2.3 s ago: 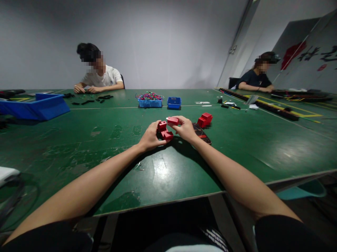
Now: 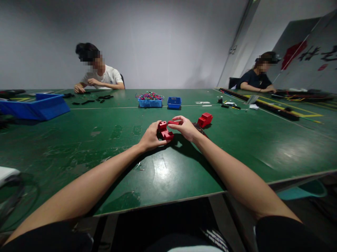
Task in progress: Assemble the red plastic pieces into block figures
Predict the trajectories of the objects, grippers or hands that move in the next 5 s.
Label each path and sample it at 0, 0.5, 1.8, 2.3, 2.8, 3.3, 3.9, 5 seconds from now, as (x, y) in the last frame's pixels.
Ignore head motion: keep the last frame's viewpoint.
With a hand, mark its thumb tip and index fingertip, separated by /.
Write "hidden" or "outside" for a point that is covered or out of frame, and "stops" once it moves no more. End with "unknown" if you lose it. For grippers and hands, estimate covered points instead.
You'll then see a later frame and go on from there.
right hand: (168, 125)/(173, 120) (168, 131)/(170, 120) (166, 131)/(166, 119) (168, 127)/(164, 118) stops

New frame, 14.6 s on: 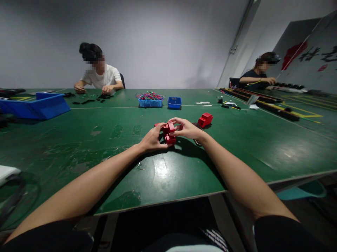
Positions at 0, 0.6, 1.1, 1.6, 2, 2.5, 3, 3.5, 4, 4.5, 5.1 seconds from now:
small red rectangular block: (171, 127) (173, 126) (172, 127) (172, 128) (177, 116) (172, 127) stops
right hand: (171, 135)/(168, 124) (172, 134)/(171, 123) (172, 135)/(168, 124) (172, 136)/(167, 125) (176, 121)/(174, 113) (171, 135)/(167, 124) (172, 135)/(167, 124) (171, 134)/(168, 124) (171, 135)/(167, 124) (172, 136)/(167, 124) (170, 129)/(168, 121)

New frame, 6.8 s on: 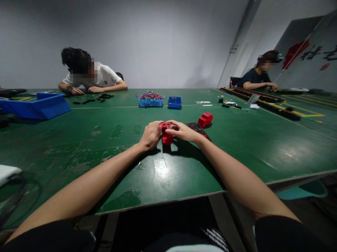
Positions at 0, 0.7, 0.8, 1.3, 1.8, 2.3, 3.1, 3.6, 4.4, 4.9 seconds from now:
flat red plastic piece: hidden hidden hidden hidden hidden (176, 136) (176, 123) (173, 121) (177, 120) (180, 122)
right hand: (166, 132)/(164, 126) (166, 133)/(164, 126) (166, 133)/(164, 126) (166, 132)/(163, 126) (169, 127)/(164, 128) (176, 143)/(168, 134) (174, 128)/(176, 121) (173, 123)/(174, 117) (180, 109)/(175, 120) (181, 109)/(180, 122)

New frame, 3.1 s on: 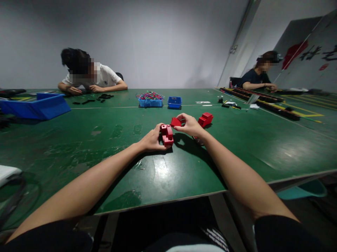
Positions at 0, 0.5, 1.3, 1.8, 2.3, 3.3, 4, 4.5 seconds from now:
flat red plastic piece: (176, 122) (173, 120) (177, 120) (180, 122) (175, 120) (178, 117) (176, 121) (180, 117)
right hand: (174, 128)/(176, 121) (173, 123)/(174, 117) (180, 109)/(176, 120) (181, 109)/(180, 122) (177, 118)/(174, 115) (180, 110)/(174, 119) (175, 116)/(180, 116) (172, 122)/(179, 114)

